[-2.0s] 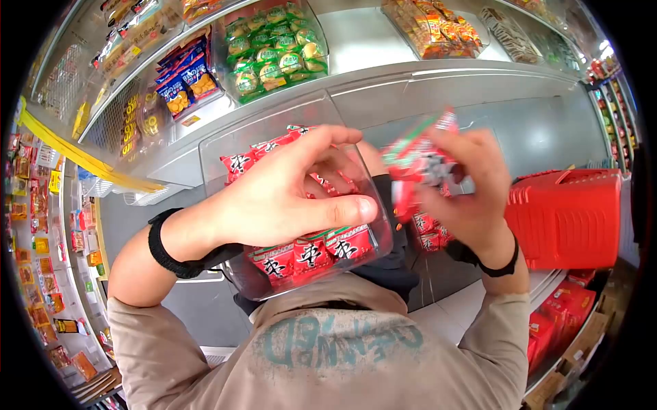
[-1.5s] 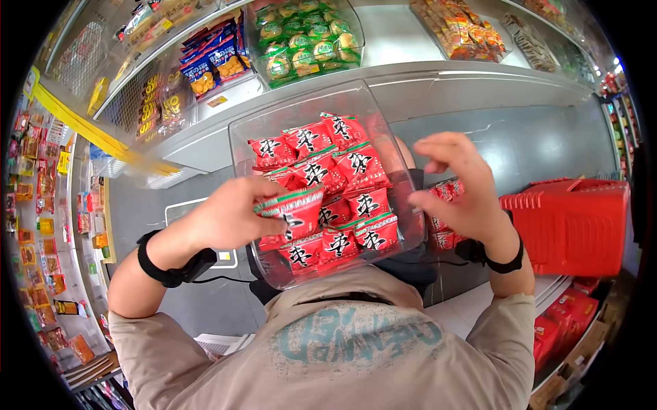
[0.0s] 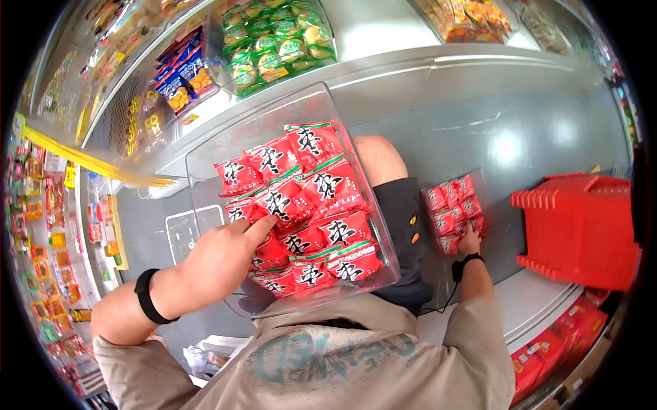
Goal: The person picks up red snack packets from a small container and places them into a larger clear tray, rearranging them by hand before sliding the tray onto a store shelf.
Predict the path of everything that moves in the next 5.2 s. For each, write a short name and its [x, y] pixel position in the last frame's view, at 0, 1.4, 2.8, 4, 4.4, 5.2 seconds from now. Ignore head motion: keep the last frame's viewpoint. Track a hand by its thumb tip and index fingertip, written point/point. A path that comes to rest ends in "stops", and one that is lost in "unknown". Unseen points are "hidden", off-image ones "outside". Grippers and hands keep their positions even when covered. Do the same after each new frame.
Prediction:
red snack packet: [473, 228] [295, 238] [305, 234] hidden hidden [295, 242]
red snack packet: hidden hidden [466, 207] [350, 219] [351, 233] [344, 233]
red snack packet: hidden hidden hidden hidden [461, 235] [496, 235]
left hand: [245, 253]/[267, 221] [283, 253]/[282, 226] [297, 254]/[298, 214] [336, 229]/[343, 204] [341, 225]/[352, 202] [312, 312]/[310, 207]
right hand: [464, 238]/[467, 225] [402, 232]/[438, 169] [461, 204]/[473, 198] [506, 197]/[515, 185] [454, 238]/[459, 224] [496, 243]/[513, 201]

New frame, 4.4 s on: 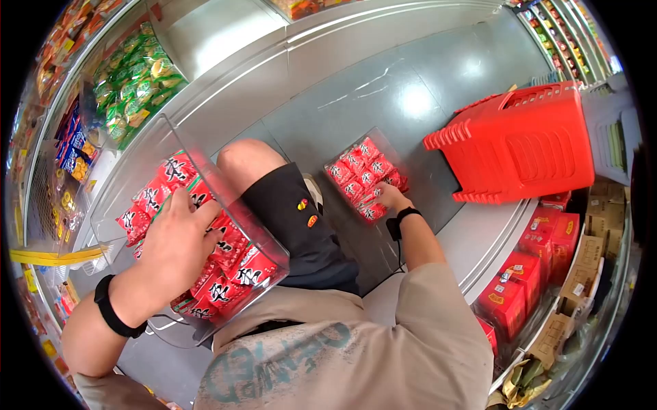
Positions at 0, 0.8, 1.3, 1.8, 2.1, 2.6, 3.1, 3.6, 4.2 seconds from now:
red snack packet: [380, 197] [329, 181] [172, 324] [174, 293] [170, 287] [180, 306] [192, 324] stops
red snack packet: hidden hidden hidden hidden [380, 169] [380, 168] [358, 145] [199, 306] [207, 287]
left hand: [212, 238]/[213, 213] [180, 324]/[130, 236] [163, 330]/[154, 316] [185, 325]/[182, 313] [190, 328]/[182, 313] [182, 288]/[174, 277] [199, 265]/[181, 197] [201, 323]/[178, 280] [231, 323]/[219, 291]
right hand: [374, 202]/[375, 188] [337, 206]/[339, 152] [189, 323]/[157, 295] [393, 143]/[398, 138] [373, 178]/[382, 167] [377, 168]/[380, 167] [377, 177]/[381, 168] [277, 291]/[267, 286] [388, 187]/[390, 176]

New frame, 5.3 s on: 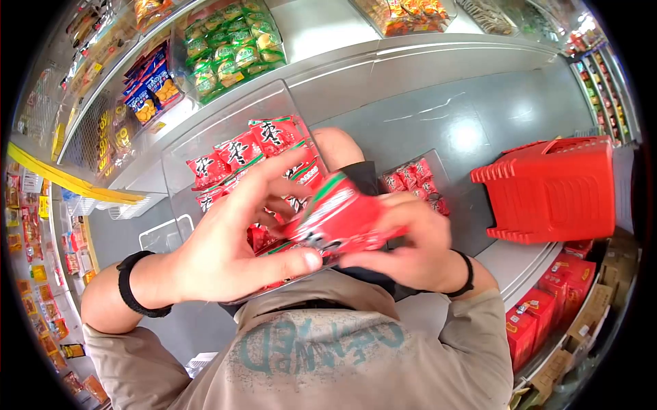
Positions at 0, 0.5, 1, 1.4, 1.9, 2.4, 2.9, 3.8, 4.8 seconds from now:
large clear plastic tray: [251, 193] [251, 193] [285, 181] [276, 173] [255, 180] [253, 195] [253, 195] [282, 184] [233, 175]
red snack packet: [341, 218] [329, 247] [333, 246] [338, 239] [326, 239] stops
red snack packet: hidden hidden hidden [424, 206] [428, 203] [344, 146] [265, 131] [274, 129] hidden
red snack packet: hidden hidden hidden hidden hidden hidden hidden [419, 178] [386, 113]
left hand: [313, 258]/[300, 160] [318, 257]/[311, 233] [330, 245]/[321, 230] [332, 241]/[321, 219] [300, 221]/[287, 190] [316, 152]/[315, 120] [251, 125]/[246, 120] [271, 127]/[239, 141] [305, 143]/[287, 109]
right hand: [344, 267]/[375, 234] [406, 227]/[420, 212] [432, 201]/[439, 199] [407, 202]/[425, 194] [426, 201]/[441, 194] [330, 175]/[363, 121] [402, 155]/[410, 136] [411, 179]/[425, 170] [390, 151]/[408, 133]

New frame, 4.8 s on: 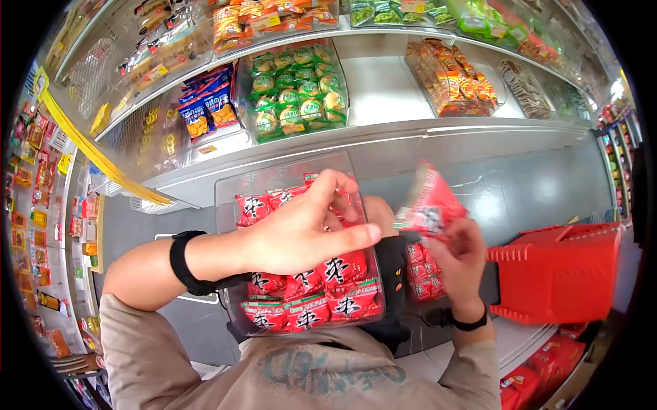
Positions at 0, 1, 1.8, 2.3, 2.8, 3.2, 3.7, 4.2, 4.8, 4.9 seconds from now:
large clear plastic tray: [299, 244] [308, 247] [297, 242] [303, 249] [303, 249] [303, 249] [310, 250] [308, 246] [290, 260] [290, 260]
red snack packet: [430, 205] [283, 196] [285, 197] stops
red snack packet: hidden hidden [454, 253] [330, 221] [250, 204] [250, 203] [255, 207] [262, 206] hidden hidden
red snack packet: hidden hidden hidden hidden hidden hidden [440, 261] [431, 259] [347, 249] [298, 246]
left hand: [369, 237]/[356, 195] [284, 213]/[277, 189] [279, 207]/[273, 192] [277, 227]/[286, 192] [230, 203]/[234, 193] [253, 225]/[240, 201] [248, 229]/[264, 188] [256, 231]/[273, 183] [295, 265]/[309, 190] [278, 254]/[298, 197]
right hand: [428, 244]/[447, 233] [443, 260]/[451, 257] [456, 253]/[459, 251] [347, 259]/[366, 229] [433, 222]/[428, 209] [469, 241]/[467, 241] [427, 263]/[434, 257] [424, 257]/[430, 254] [373, 281]/[377, 254] [327, 274]/[326, 253]

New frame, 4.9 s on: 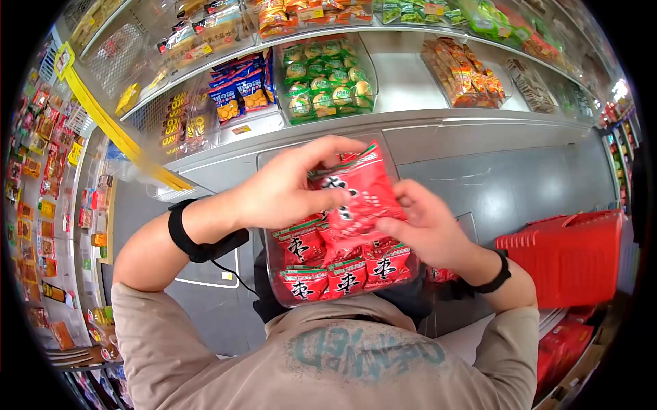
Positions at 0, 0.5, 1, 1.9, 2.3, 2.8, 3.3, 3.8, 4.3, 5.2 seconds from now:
large clear plastic tray: [338, 220] [338, 220] [353, 214] [341, 208] [339, 218] [339, 218] [339, 218] [345, 218] [357, 218] [338, 220]
red snack packet: [356, 195] [294, 198] [306, 202] [311, 205] [309, 205] [286, 215] stops
red snack packet: hidden hidden hidden [443, 256] [491, 204] [329, 179] [330, 200] [337, 201] [330, 204] [337, 204]
red snack packet: hidden hidden hidden hidden hidden hidden hidden hidden [460, 265] [504, 213]
left hand: [339, 201]/[358, 152] [278, 205]/[295, 177] [289, 218]/[303, 194] [292, 220]/[304, 198] [313, 210]/[307, 175] [321, 187]/[326, 156] [319, 207]/[328, 178] [326, 209]/[347, 179] [328, 209]/[347, 187] [347, 200]/[347, 167]
right hand: [380, 222]/[379, 203] [442, 198]/[435, 181] [473, 229]/[471, 233] [439, 258]/[444, 251] [496, 211]/[501, 202] [353, 203]/[361, 177] [359, 247]/[355, 215] [414, 203]/[415, 186] [456, 261]/[459, 259] [496, 218]/[506, 211]

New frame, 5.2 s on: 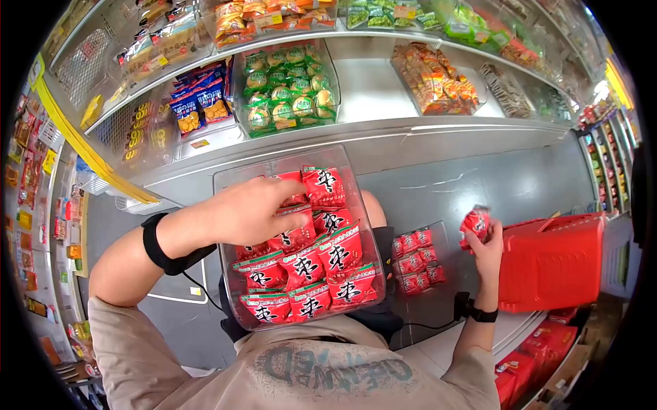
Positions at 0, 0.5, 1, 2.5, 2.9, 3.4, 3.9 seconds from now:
red snack packet: [475, 227] [314, 205] [326, 207] [331, 209] [338, 209] [328, 214] [328, 214]
red snack packet: hidden hidden hidden [427, 277] [456, 246] [377, 224] [257, 262]
left hand: [301, 226]/[302, 189] [306, 204]/[311, 183] [314, 196]/[319, 177] [335, 199]/[342, 190] [341, 194]/[339, 172] [302, 250]/[299, 173] [232, 267]/[235, 249]
right hand: [467, 232]/[478, 225] [308, 255]/[330, 197] [347, 265]/[343, 224] [438, 270]/[437, 272] [459, 245]/[466, 244] [387, 226]/[392, 200] [373, 193]/[367, 176]

